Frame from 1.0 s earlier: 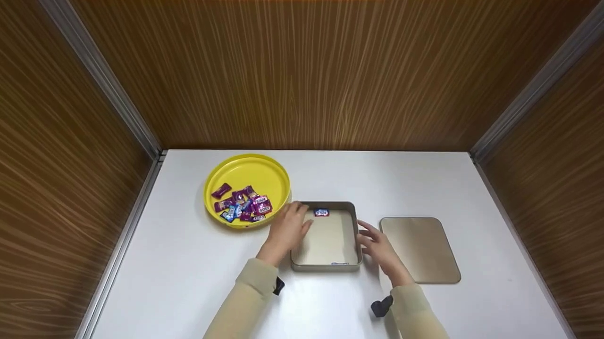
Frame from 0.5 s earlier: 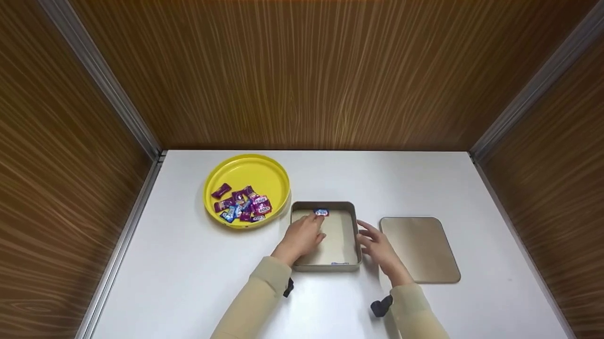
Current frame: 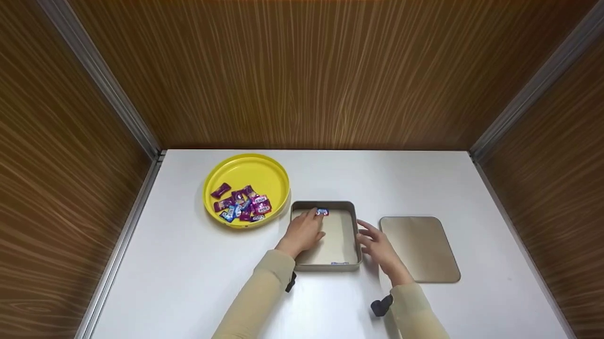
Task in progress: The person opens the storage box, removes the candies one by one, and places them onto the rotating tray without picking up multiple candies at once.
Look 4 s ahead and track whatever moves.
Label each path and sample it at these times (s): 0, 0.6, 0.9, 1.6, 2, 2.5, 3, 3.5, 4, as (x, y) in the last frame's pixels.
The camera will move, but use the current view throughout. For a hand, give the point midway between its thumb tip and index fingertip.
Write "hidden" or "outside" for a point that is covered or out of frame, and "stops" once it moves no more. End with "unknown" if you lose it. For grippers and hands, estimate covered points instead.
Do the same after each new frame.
purple wrapped candy: (322, 212) (322, 212) (322, 212) (318, 220) hidden hidden hidden (295, 216) (267, 202)
left hand: (328, 221) (330, 222) (330, 225) (325, 229) (322, 231) (319, 232) (317, 228) (305, 214) (278, 203)

